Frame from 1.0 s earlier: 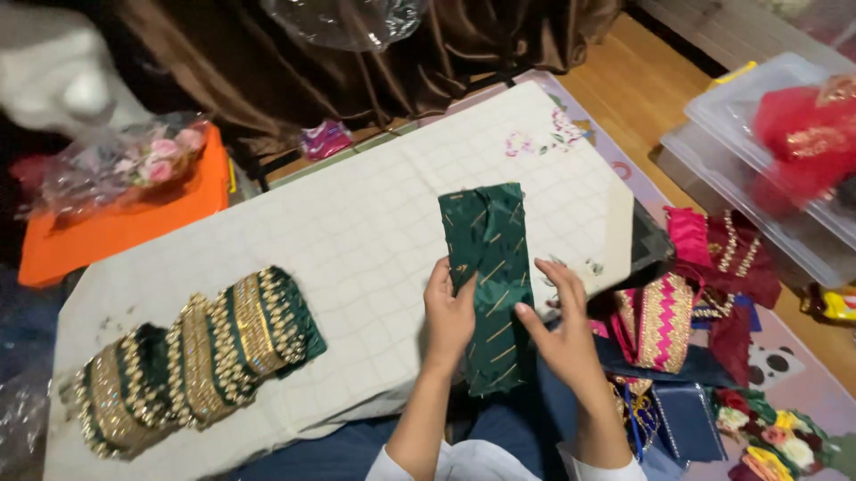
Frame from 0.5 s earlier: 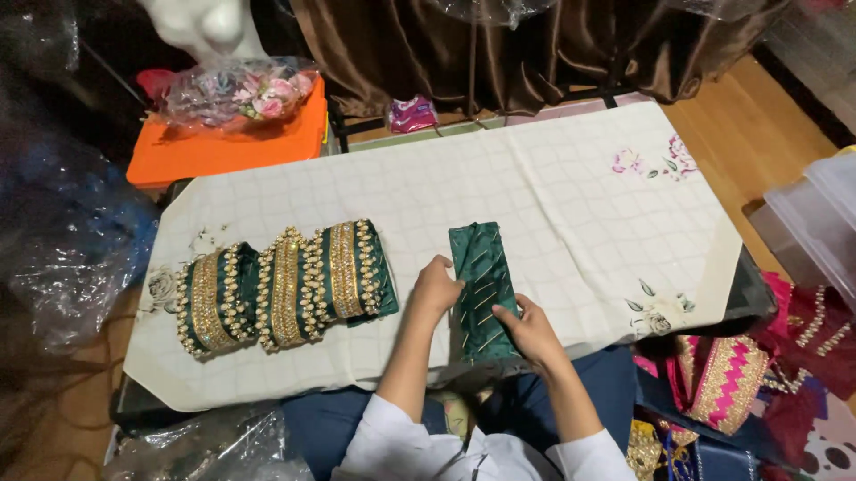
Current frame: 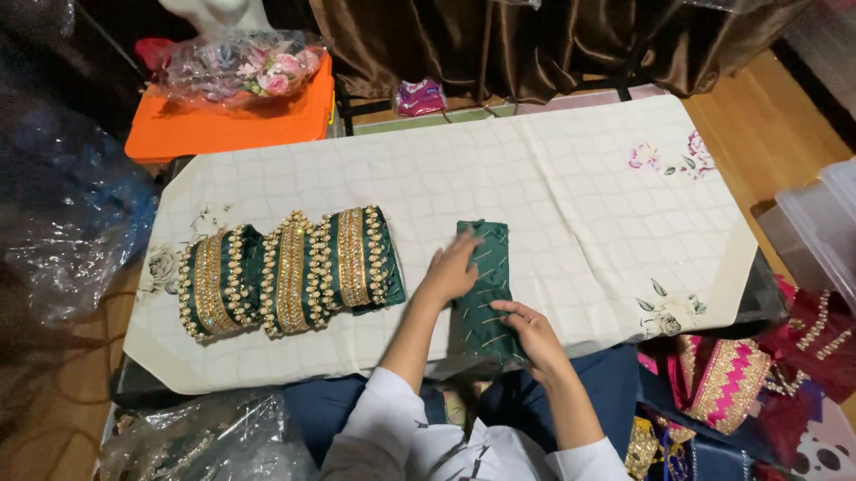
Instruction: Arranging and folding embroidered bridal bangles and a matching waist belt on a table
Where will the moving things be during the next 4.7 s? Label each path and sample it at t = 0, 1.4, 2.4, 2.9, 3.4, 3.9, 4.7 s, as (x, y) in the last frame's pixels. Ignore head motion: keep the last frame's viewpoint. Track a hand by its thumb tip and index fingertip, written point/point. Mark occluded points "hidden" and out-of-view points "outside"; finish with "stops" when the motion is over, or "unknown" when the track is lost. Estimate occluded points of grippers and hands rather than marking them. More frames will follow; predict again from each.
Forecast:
green cuff with gold embroidery and ties: (486, 291) (467, 268) (490, 292) (540, 252) (534, 251) (473, 278) (517, 286)
left hand: (472, 264)/(479, 242) (459, 285)/(441, 267) (447, 276)/(449, 264) (483, 307)/(483, 313) (447, 290)/(446, 267) (459, 275)/(466, 282) (458, 294)/(466, 286)
right hand: (507, 319)/(500, 303) (494, 289)/(495, 275) (501, 302)/(492, 285) (562, 249)/(564, 259) (547, 256)/(553, 257) (475, 300)/(461, 284) (516, 272)/(526, 281)

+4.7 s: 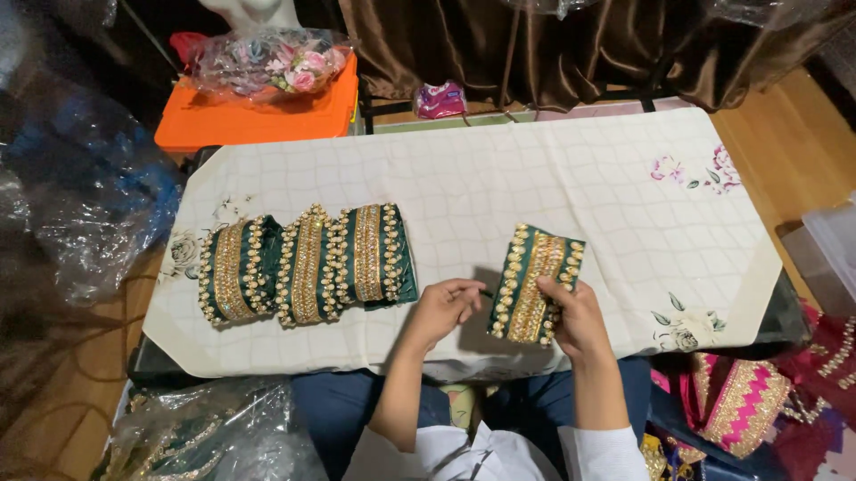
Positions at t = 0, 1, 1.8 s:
green cuff with gold embroidery and ties: (535, 285) (471, 277) (466, 280)
left hand: (474, 291)/(483, 284) (463, 287)/(443, 260) (394, 333)/(388, 307)
right hand: (535, 270)/(544, 280) (478, 276)/(498, 238) (413, 328)/(420, 289)

